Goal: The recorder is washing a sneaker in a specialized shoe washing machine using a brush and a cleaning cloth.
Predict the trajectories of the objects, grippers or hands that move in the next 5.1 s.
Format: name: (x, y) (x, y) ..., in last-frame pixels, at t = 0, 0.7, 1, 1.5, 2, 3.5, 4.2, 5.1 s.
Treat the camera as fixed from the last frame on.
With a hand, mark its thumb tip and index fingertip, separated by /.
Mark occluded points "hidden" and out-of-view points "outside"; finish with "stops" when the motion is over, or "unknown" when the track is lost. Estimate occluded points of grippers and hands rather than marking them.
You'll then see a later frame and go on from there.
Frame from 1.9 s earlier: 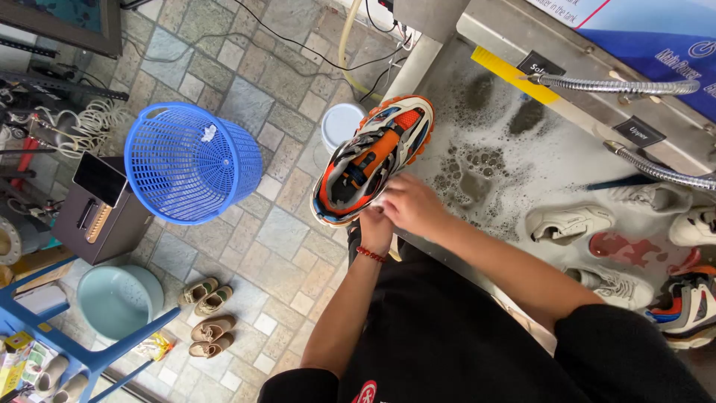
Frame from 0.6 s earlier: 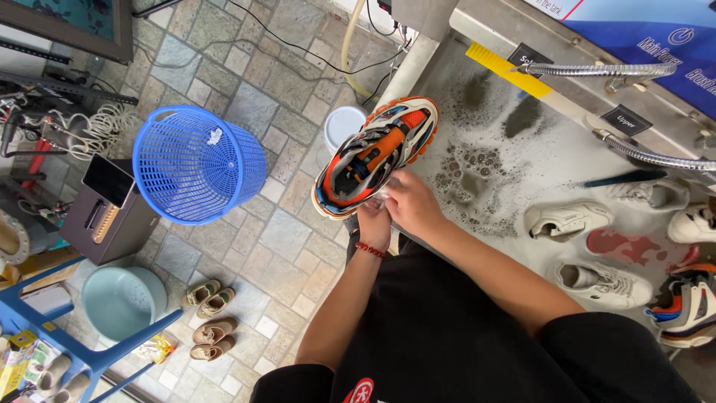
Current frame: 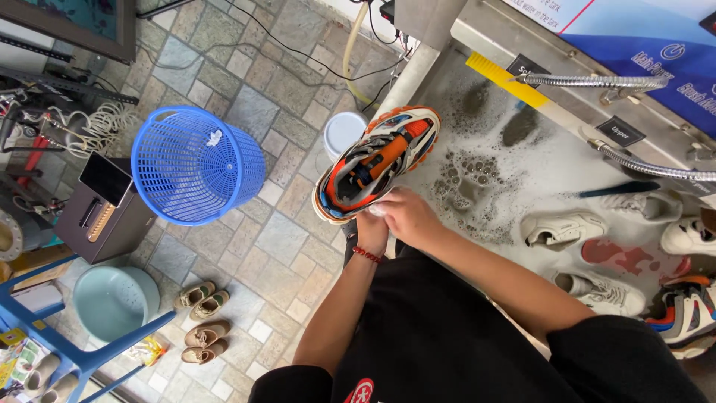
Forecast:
orange, grey and blue sneaker: (376, 163) (374, 160) (378, 159) (366, 154) (360, 147) (338, 146) (359, 157) (406, 174)
white sponge: (377, 209) (380, 202) (381, 193) (374, 189) (366, 181) (404, 184) hidden (491, 226)
left hand: (391, 202)/(386, 186) (371, 194)/(376, 188) (374, 196)/(373, 191) (372, 193)/(376, 184) (376, 189)/(373, 178) (356, 183)/(352, 166) (373, 198)/(365, 189) (377, 183)/(391, 161)
right hand: (388, 207)/(377, 202) (390, 211)/(386, 205) (390, 196)/(386, 184) (383, 189)/(377, 182) (376, 192)/(368, 184) (407, 191)/(400, 180) (438, 188)/(434, 182) (435, 197)/(428, 195)

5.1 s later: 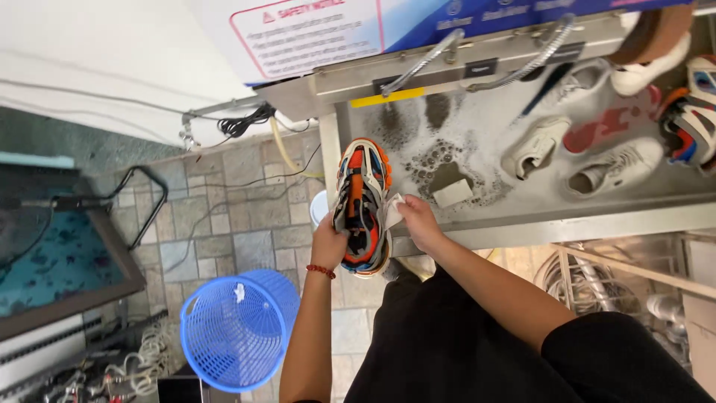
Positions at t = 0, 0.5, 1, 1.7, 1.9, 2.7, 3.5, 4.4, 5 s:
orange, grey and blue sneaker: (362, 207) (448, 153) (445, 147) (449, 131) (449, 131) (442, 153) (417, 163) (445, 149) (449, 146)
left hand: (345, 229)/(344, 207) (434, 169)/(430, 162) (432, 155)/(427, 151) (439, 149)/(432, 142) (435, 145)/(430, 139) (440, 179)/(436, 172) (424, 192)/(426, 181) (437, 171)/(432, 168) (437, 163)/(433, 158)
right hand: (397, 205)/(393, 208) (461, 129)/(454, 125) (455, 99)/(449, 92) (465, 93)/(461, 92) (465, 97)/(463, 94) (459, 127)/(445, 114) (441, 189)/(444, 162) (458, 114)/(455, 117) (466, 111)/(462, 110)

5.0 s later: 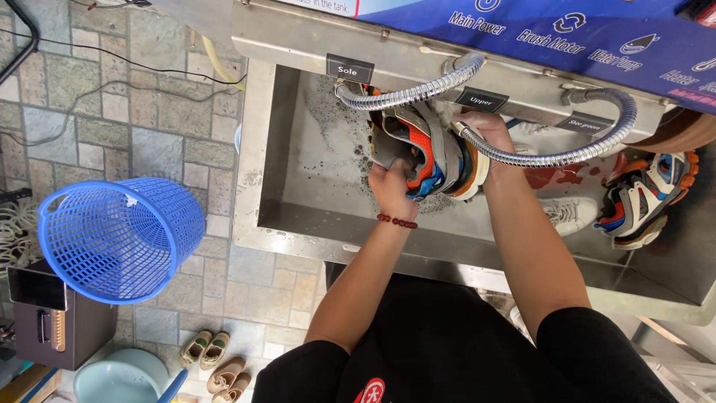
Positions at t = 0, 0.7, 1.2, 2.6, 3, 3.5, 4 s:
left hand: (404, 161)/(402, 152) (409, 155)/(404, 142) (411, 167)/(404, 148) (405, 151)/(403, 132) (400, 140)/(406, 121) (399, 135)/(410, 120) (401, 134)/(407, 114)
right hand: (463, 113)/(460, 108) (482, 114)/(454, 102) (469, 119)/(452, 102) (453, 106)/(451, 105) (456, 101)/(454, 94) (463, 116)/(455, 104) (471, 114)/(462, 108)

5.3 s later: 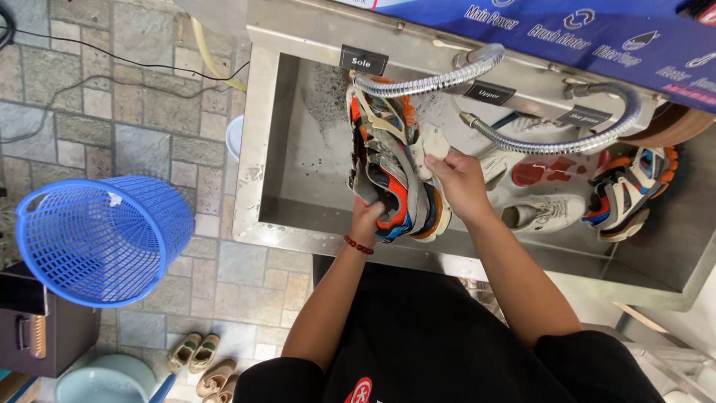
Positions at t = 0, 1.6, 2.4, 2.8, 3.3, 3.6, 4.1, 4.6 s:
orange, grey and blue sneaker: (394, 162) (328, 180) (327, 184) (339, 170) (323, 160) (295, 153) (316, 148) (310, 142)
blue scrub brush with red handle: hidden hidden (447, 149) (415, 187) (372, 186) (370, 170) (381, 175) (384, 168)
left hand: (383, 205)/(379, 177) (312, 214)/(299, 179) (314, 230)/(305, 184) (325, 215)/(317, 171) (304, 208)/(301, 174) (281, 201)/(276, 179) (299, 194)/(305, 165) (299, 180)/(305, 155)

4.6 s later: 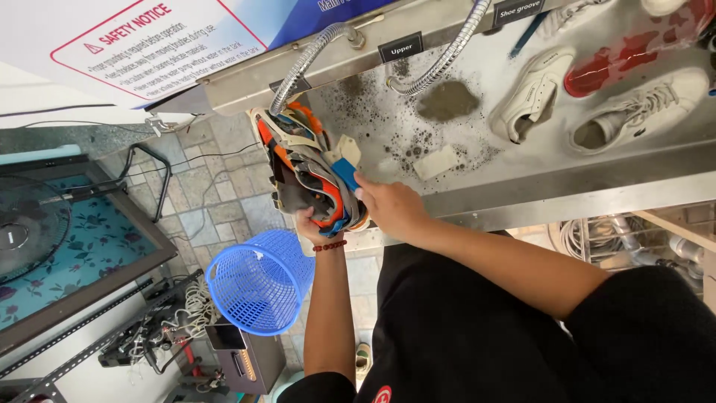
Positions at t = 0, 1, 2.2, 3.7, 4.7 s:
orange, grey and blue sneaker: (310, 170) (339, 182) (384, 170) (374, 162) (329, 232)
blue scrub brush with red handle: (346, 175) (367, 173) (411, 214) (432, 185) (391, 214)
left hand: (311, 205)/(313, 182) (316, 222)/(326, 199) (344, 188)/(342, 194) (342, 186)/(348, 182) (292, 247)/(306, 211)
right hand: (354, 187)/(351, 169) (365, 164)/(387, 150) (425, 164)/(451, 176) (466, 194)/(410, 197) (365, 256)/(372, 234)

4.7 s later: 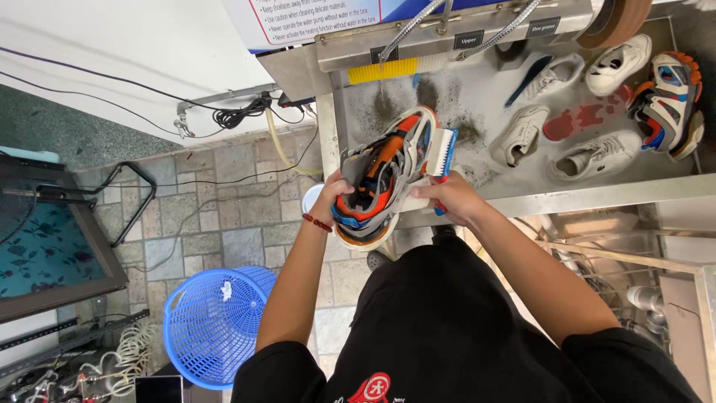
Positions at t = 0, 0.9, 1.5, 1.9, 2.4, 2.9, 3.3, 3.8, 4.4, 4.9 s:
orange, grey and blue sneaker: (384, 176) (405, 165) (397, 120) (414, 105) (433, 70) (419, 89) (404, 96) (401, 99) (410, 74) (411, 68)
blue scrub brush with red handle: (443, 154) (463, 150) (416, 157) (424, 137) (461, 103) (417, 129) (440, 140) (443, 141) (422, 142) (411, 143)
left hand: (348, 188)/(361, 165) (392, 182)/(348, 179) (350, 155)/(350, 122) (372, 149)/(374, 117) (408, 117)/(396, 76) (378, 125)/(374, 78) (365, 135)/(350, 86) (356, 148)/(351, 83) (345, 120)/(331, 63) (344, 105)/(331, 42)
right hand: (416, 192)/(421, 178) (429, 180)/(443, 171) (417, 177)/(435, 153) (442, 133)/(470, 120) (489, 89)/(503, 97) (452, 117)/(465, 127) (452, 135)/(462, 145) (459, 130)/(463, 140) (456, 128)/(457, 129) (443, 131)/(443, 150)

